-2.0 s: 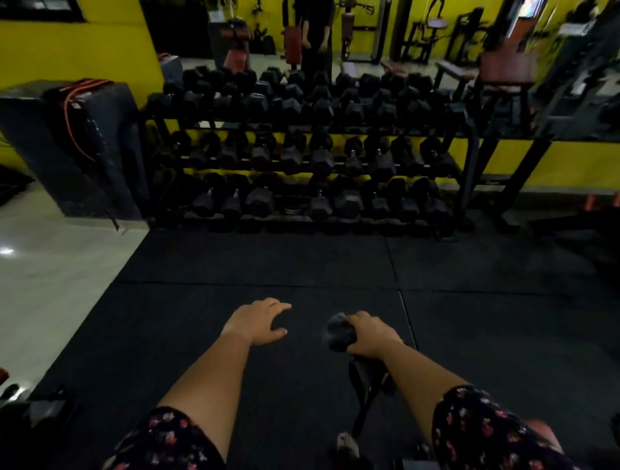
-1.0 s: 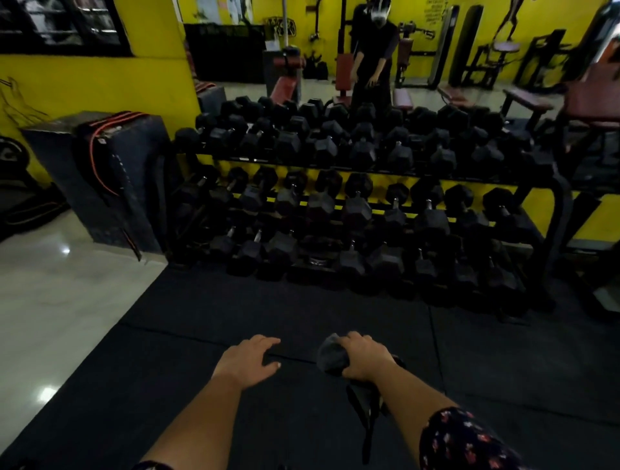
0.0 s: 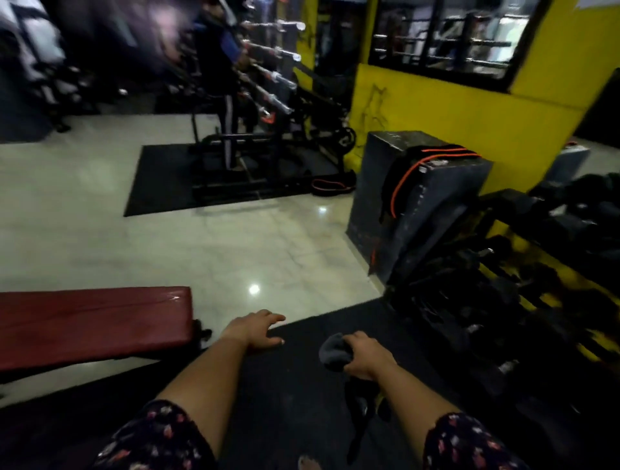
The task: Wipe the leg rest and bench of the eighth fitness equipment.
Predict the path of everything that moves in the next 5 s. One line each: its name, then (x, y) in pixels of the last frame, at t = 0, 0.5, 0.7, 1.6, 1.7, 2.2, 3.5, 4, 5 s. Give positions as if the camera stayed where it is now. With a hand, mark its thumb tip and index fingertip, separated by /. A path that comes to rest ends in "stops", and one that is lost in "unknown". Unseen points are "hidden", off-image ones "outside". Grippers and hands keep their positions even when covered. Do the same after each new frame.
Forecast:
dark grey cleaning cloth: (336, 354) (254, 283) (214, 291) outside outside outside hidden outside outside
left hand: (279, 338)/(281, 312) (207, 306)/(197, 290) (167, 317)/(152, 303) outside outside outside unknown
right hand: (342, 358)/(338, 333) (264, 286)/(254, 273) (224, 296)/(211, 281) outside outside outside outside outside outside

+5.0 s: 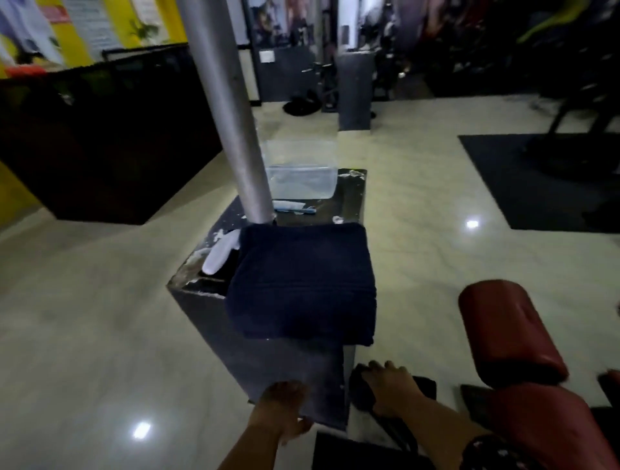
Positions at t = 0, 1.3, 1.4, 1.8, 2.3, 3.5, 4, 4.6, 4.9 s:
dark grey cleaning cloth: (363, 391) outside outside (617, 441) (586, 396) (600, 456) outside outside outside
left hand: (311, 413)/(310, 393) (523, 350)/(539, 344) (525, 357)/(531, 355) (536, 365)/(550, 369) (542, 358)/(567, 364) (542, 364)/(577, 360) (554, 404)/(593, 412) (553, 404)/(588, 409) (553, 403)/(589, 408)
right hand: (372, 400)/(361, 368) outside outside (596, 448)/outside (545, 407)/(562, 397) outside/(555, 445) outside outside outside

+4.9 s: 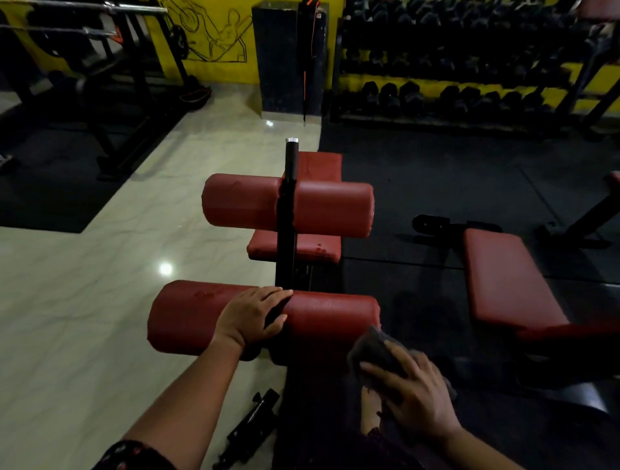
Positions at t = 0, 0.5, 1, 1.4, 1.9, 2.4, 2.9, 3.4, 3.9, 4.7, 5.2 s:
dark grey cleaning cloth: (374, 356) (368, 299) (395, 358) (393, 373) (415, 334) (341, 282) (291, 281) (372, 288) (337, 348) (460, 350) (384, 303)
left hand: (283, 314)/(285, 290) (284, 314)/(287, 290) (284, 314)/(286, 291) (283, 314)/(285, 291) (284, 314)/(285, 291) (282, 316)/(282, 292) (282, 315)/(278, 295) (282, 312)/(278, 294) (258, 303)/(260, 298) (260, 304)/(259, 297) (264, 305)/(260, 298)
right hand: (380, 393)/(361, 357) (379, 303)/(365, 278) (384, 392)/(396, 337) (392, 394)/(396, 370) (410, 343)/(408, 322) (349, 295)/(332, 278) (305, 287)/(282, 280) (375, 296)/(364, 278) (346, 388)/(320, 364) (451, 367)/(453, 335) (389, 317)/(378, 288)

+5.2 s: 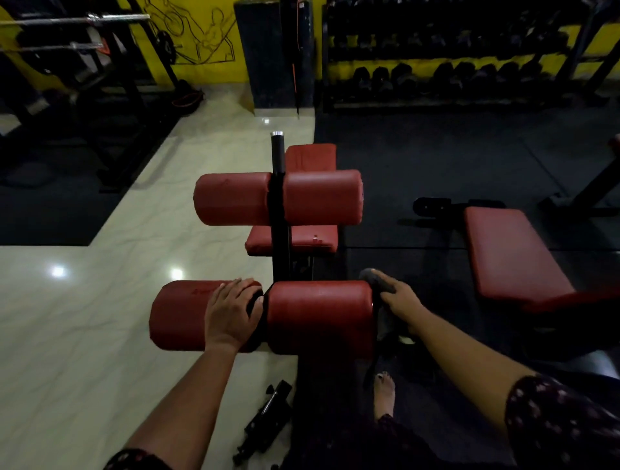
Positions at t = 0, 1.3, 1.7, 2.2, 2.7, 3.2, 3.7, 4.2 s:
dark grey cleaning cloth: (378, 286) (322, 259) (242, 274) (236, 264) (233, 273) (256, 278) (226, 273) (226, 278)
left hand: (258, 298)/(255, 291) (213, 318)/(172, 310) (206, 323)/(166, 309) (297, 317)/(283, 287) (310, 306)/(298, 287) (312, 306)/(299, 283) (310, 304)/(298, 284) (292, 286)/(251, 315)
right hand: (384, 299)/(371, 272) (322, 262)/(292, 238) (253, 280)/(225, 260) (253, 266)/(222, 268) (245, 273)/(214, 275) (279, 277)/(248, 285) (236, 275)/(208, 271) (244, 278)/(209, 273)

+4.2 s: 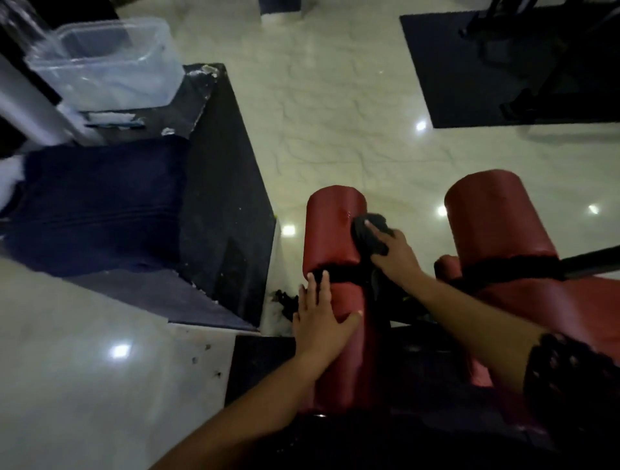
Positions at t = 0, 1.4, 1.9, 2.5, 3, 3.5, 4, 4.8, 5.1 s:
dark grey cleaning cloth: (369, 238) (348, 249) (349, 179) (349, 180) (289, 269) (369, 190) (375, 230) (364, 269) (392, 300)
left hand: (360, 309)/(324, 269) (367, 304)/(315, 265) (367, 303)/(317, 262) (370, 310)/(307, 289) (363, 305)/(295, 284) (362, 303)/(299, 283) (366, 303)/(305, 284) (362, 305)/(299, 286) (356, 306)/(306, 282)
right hand: (374, 257)/(370, 221) (356, 269)/(329, 257) (351, 188)/(337, 185) (320, 216)/(312, 213) (296, 257)/(288, 278) (352, 190)/(331, 188) (368, 211)/(362, 211) (387, 287)/(353, 272) (399, 313)/(384, 297)

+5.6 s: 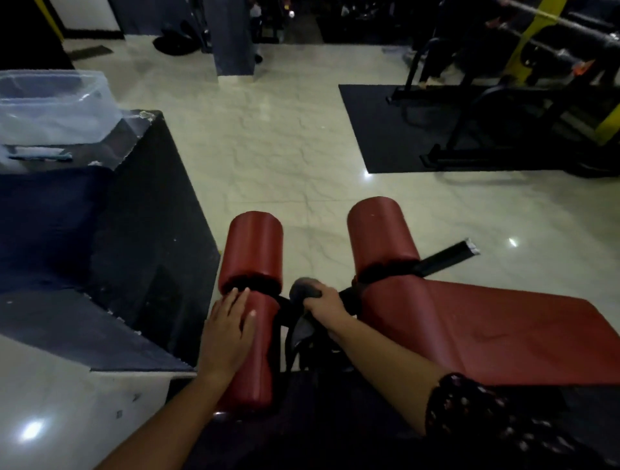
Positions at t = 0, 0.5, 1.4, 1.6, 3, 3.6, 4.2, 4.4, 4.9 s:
dark grey cleaning cloth: (304, 308) (439, 320) (438, 295) (421, 281) (354, 341) (435, 330) (456, 356) (462, 371) (415, 388)
left hand: (252, 311)/(246, 294) (277, 312)/(271, 292) (360, 278)/(405, 240) (361, 281)/(405, 241) (366, 278)/(404, 241) (374, 272)/(406, 243) (393, 271)/(406, 244) (405, 291)/(425, 274) (435, 336)/(449, 336)
right hand: (309, 311)/(297, 290) (438, 310)/(441, 249) (422, 299)/(451, 275) (426, 290)/(434, 267) (349, 351)/(354, 330) (415, 361)/(427, 323) (468, 369)/(467, 324) (444, 388)/(482, 348) (404, 405)/(412, 384)

